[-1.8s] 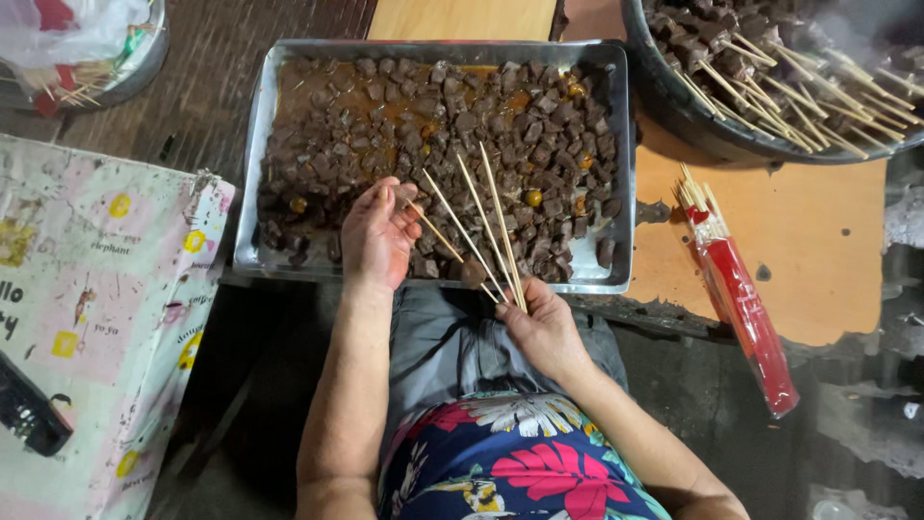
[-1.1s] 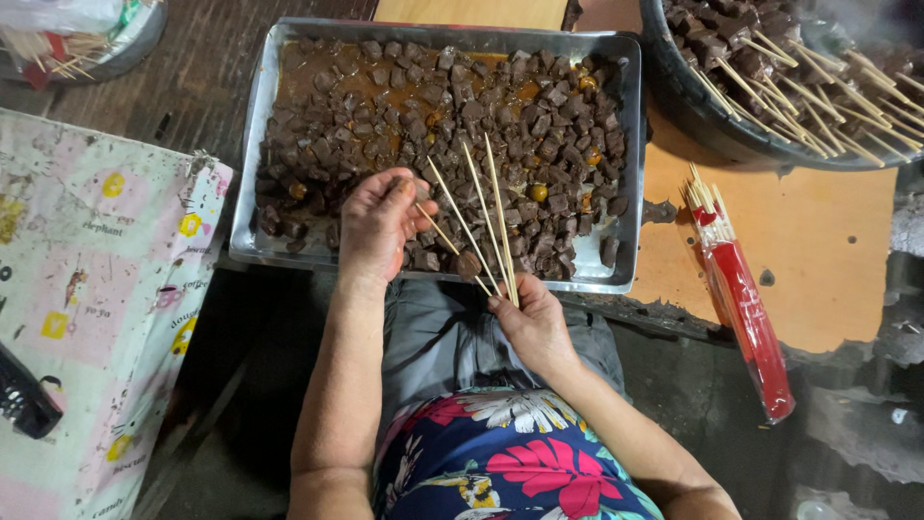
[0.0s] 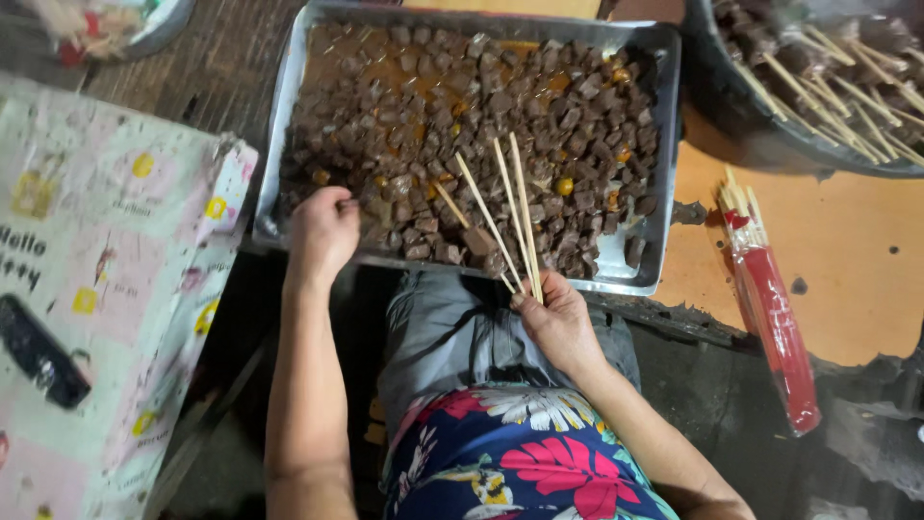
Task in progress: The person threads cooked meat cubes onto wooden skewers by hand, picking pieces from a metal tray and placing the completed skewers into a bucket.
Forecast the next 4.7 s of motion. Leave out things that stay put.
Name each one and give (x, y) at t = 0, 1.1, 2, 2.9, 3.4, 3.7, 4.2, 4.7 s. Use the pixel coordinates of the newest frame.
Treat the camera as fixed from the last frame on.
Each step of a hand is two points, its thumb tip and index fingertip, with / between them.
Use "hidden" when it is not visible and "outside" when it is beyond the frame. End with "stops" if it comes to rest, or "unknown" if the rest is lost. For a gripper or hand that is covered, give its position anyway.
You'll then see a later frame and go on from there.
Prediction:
bunch of bare wooden skewers: (518, 218) (505, 220) (546, 208) (523, 219) (546, 207) (618, 195) (601, 204) (562, 216)
wooden skewer for meat cubes: (475, 237) (463, 247) (499, 227) (471, 240) (489, 229) (557, 203) (541, 211) (509, 230)
brown meat cube: (479, 241) (466, 247) (501, 229) (477, 246) (493, 234) (559, 210) (546, 219) (514, 235)
left hand: (354, 208)/(346, 197) (428, 187)/(427, 183) (341, 191)/(334, 175) (411, 163)/(417, 159) (434, 196)/(429, 173) (366, 205)/(365, 188) (397, 215)/(412, 196) (429, 232)/(436, 211)
right hand: (517, 297)/(520, 293) (505, 300)/(506, 295) (536, 291)/(541, 285) (518, 302)/(522, 297) (534, 291)/(535, 287) (583, 275)/(586, 273) (573, 278)/(578, 278) (552, 293)/(553, 290)

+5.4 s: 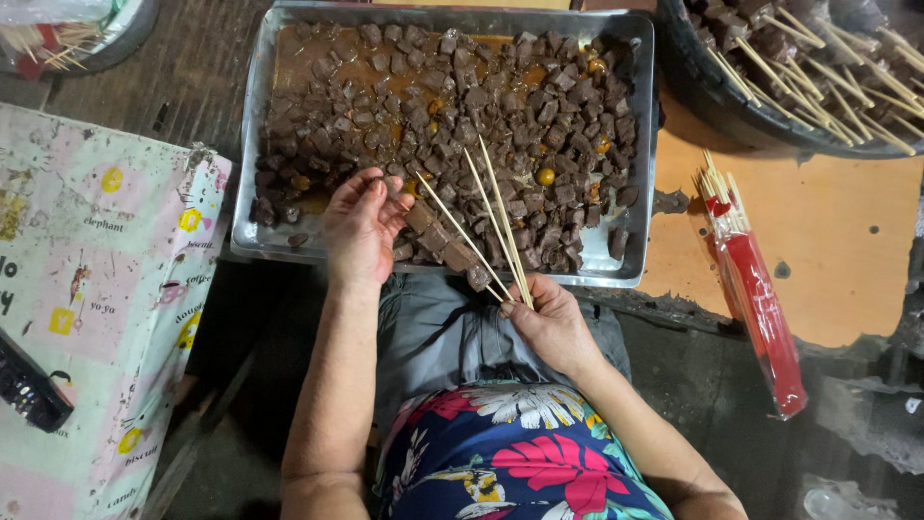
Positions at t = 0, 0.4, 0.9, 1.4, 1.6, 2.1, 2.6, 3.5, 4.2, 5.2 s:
bunch of bare wooden skewers: (502, 224) (503, 224) (552, 204) (527, 212) (531, 211) (511, 219) (507, 223) (498, 221) (481, 211) outside
wooden skewer for meat cubes: (449, 246) (449, 246) (499, 222) (475, 233) (480, 232) (459, 245) (452, 245) (446, 244) (445, 242) outside
brown meat cube: (458, 256) (458, 254) (503, 227) (480, 239) (485, 238) (465, 252) (462, 255) (455, 252) (448, 252) hidden
left hand: (377, 184)/(378, 172) (386, 184)/(380, 173) (381, 212)/(377, 198) (401, 244)/(387, 234) (379, 240)/(361, 231) (376, 190)/(380, 185) (379, 186)/(386, 180) (390, 171)/(404, 168) (398, 174)/(411, 175) (413, 219)/(393, 205)
right hand: (511, 307)/(509, 301) (508, 305)/(507, 299) (540, 287)/(544, 280) (523, 293)/(528, 290) (527, 292)/(532, 287) (517, 305)/(516, 299) (514, 306)/(511, 299) (503, 304)/(503, 295) (483, 295)/(483, 284) outside

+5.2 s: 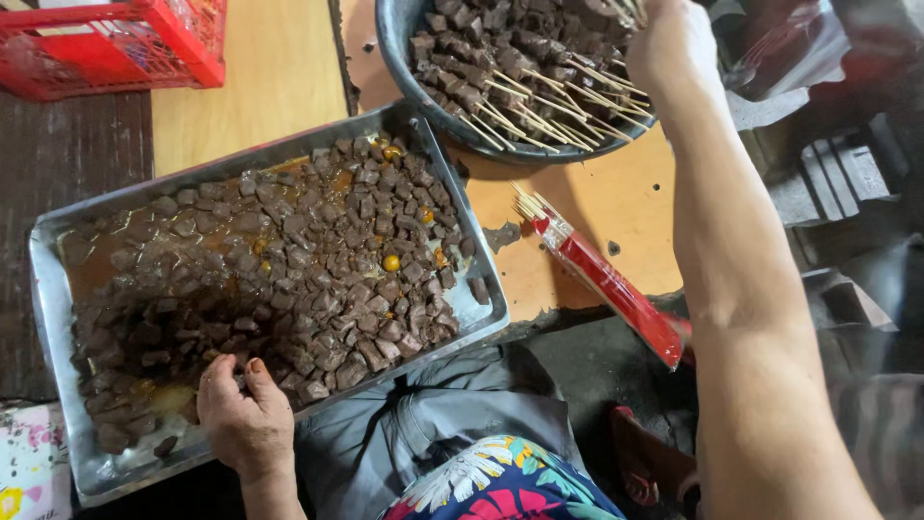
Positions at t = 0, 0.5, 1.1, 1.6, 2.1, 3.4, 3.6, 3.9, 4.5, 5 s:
bunch of bare wooden skewers: (627, 12) (573, 113) (513, 229) (450, 285) (443, 279) (385, 313) (386, 315) (382, 317) (372, 266) (424, 264)
wooden skewer for meat cubes: hidden hidden (490, 244) (428, 298) (420, 293) (365, 332) (366, 334) (362, 335) (345, 287) (400, 281)
pale meat cube: hidden hidden hidden hidden hidden (278, 287) (280, 294) (283, 301) (381, 318) (425, 308)
left hand: (259, 360)/(229, 357) (247, 354)/(224, 351) (324, 338)/(318, 317) (356, 299)/(357, 290) (356, 316)/(357, 283) (251, 281)/(268, 267) (258, 285)/(270, 269) (268, 288)/(275, 274) (362, 310)/(369, 301) (364, 313)/(359, 293)
right hand: (655, 35)/(646, 14) (685, 35)/(677, 34) (530, 303)/(522, 305) (482, 346)/(477, 349) (471, 342)/(465, 346) (431, 372)/(418, 367) (432, 373)/(418, 368) (427, 377)/(415, 372) (413, 341)/(399, 335) (450, 334)/(439, 331)

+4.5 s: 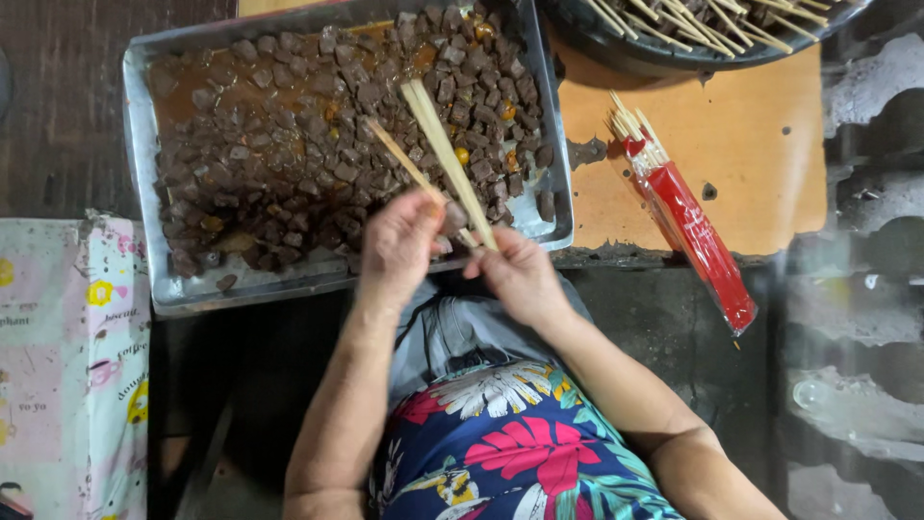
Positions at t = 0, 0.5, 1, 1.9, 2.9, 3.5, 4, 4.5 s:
bunch of bare wooden skewers: (452, 165) (504, 174) (450, 216) (436, 218) (549, 166) (517, 187) (474, 207) (467, 204)
wooden skewer for meat cubes: (422, 182) (476, 188) (421, 228) (412, 234) (516, 173) (485, 198) (446, 220) (443, 227)
pale meat cube: (452, 218) (496, 221) (455, 258) (438, 262) (532, 214) (504, 235) (475, 251) (467, 254)
pale meat cube: hidden hidden hidden hidden hidden hidden (379, 155) (394, 171)
left hand: (436, 206)/(443, 199) (435, 212)/(434, 192) (352, 172)/(358, 152) (334, 169)/(348, 162) (448, 189)/(459, 169) (435, 161)/(433, 141) (364, 148)/(380, 131) (382, 164)/(400, 150)
right hand: (479, 250)/(465, 241) (515, 253)/(505, 247) (485, 286)/(471, 279) (466, 291)/(454, 285) (549, 246)/(538, 239) (527, 268)/(517, 258) (501, 280)/(489, 274) (493, 279)/(481, 269)

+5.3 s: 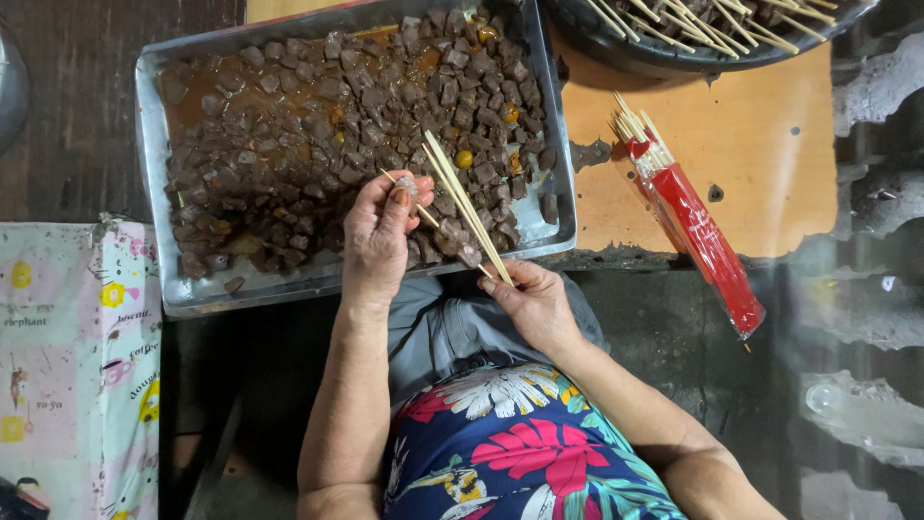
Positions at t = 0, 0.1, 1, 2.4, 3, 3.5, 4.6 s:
bunch of bare wooden skewers: (468, 209) (471, 207) (498, 181) (482, 211) (483, 190) (581, 152) (483, 201)
wooden skewer for meat cubes: (437, 225) (439, 225) (465, 203) (451, 224) (450, 221) (535, 168) (444, 223)
pale meat cube: (469, 254) (469, 254) (493, 237) (488, 251) (478, 245) (557, 209) (484, 249)
pale meat cube: (406, 189) (410, 191) (457, 193) (444, 221) (438, 212) (529, 161) (437, 217)
left hand: (401, 190)/(414, 176) (405, 192)/(418, 178) (379, 192)/(382, 170) (385, 169)/(388, 149) (409, 193)/(418, 177) (412, 227)/(431, 211) (365, 161)/(372, 147)
right hand: (490, 285)/(485, 273) (490, 284)/(486, 271) (516, 263)/(511, 254) (510, 281)/(505, 268) (504, 275)/(497, 264) (574, 243)/(571, 232) (508, 278)/(501, 268)

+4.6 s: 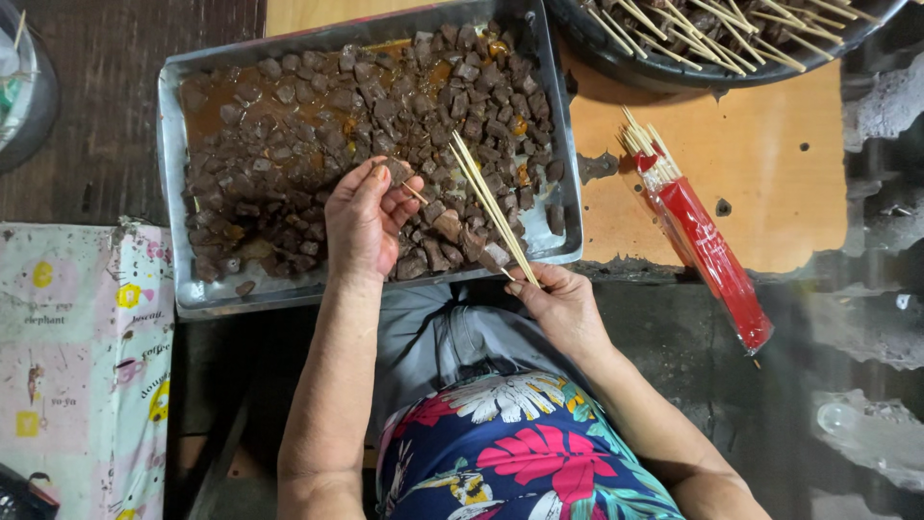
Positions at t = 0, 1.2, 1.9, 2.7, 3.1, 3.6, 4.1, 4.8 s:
bunch of bare wooden skewers: (494, 209) (517, 180) outside (736, 36) (565, 168) (573, 180) (567, 178) (585, 177)
wooden skewer for meat cubes: (455, 231) (475, 201) outside hidden hidden hidden hidden hidden
pale meat cube: (494, 257) (507, 232) hidden hidden hidden hidden hidden hidden
pale meat cube: (448, 225) (466, 192) hidden hidden hidden hidden hidden hidden
left hand: (379, 170)/(386, 156) (374, 227)/(350, 205) (389, 240)/(367, 226) (381, 233)/(363, 220) (370, 222)/(349, 204) (475, 192)/(496, 172) (453, 168)/(459, 147) (473, 179)/(487, 169)
right hand: (517, 286)/(511, 276) (531, 263)/(524, 252) outside (710, 154)/(717, 138) (589, 246)/(580, 233) (587, 253)/(579, 243) stops

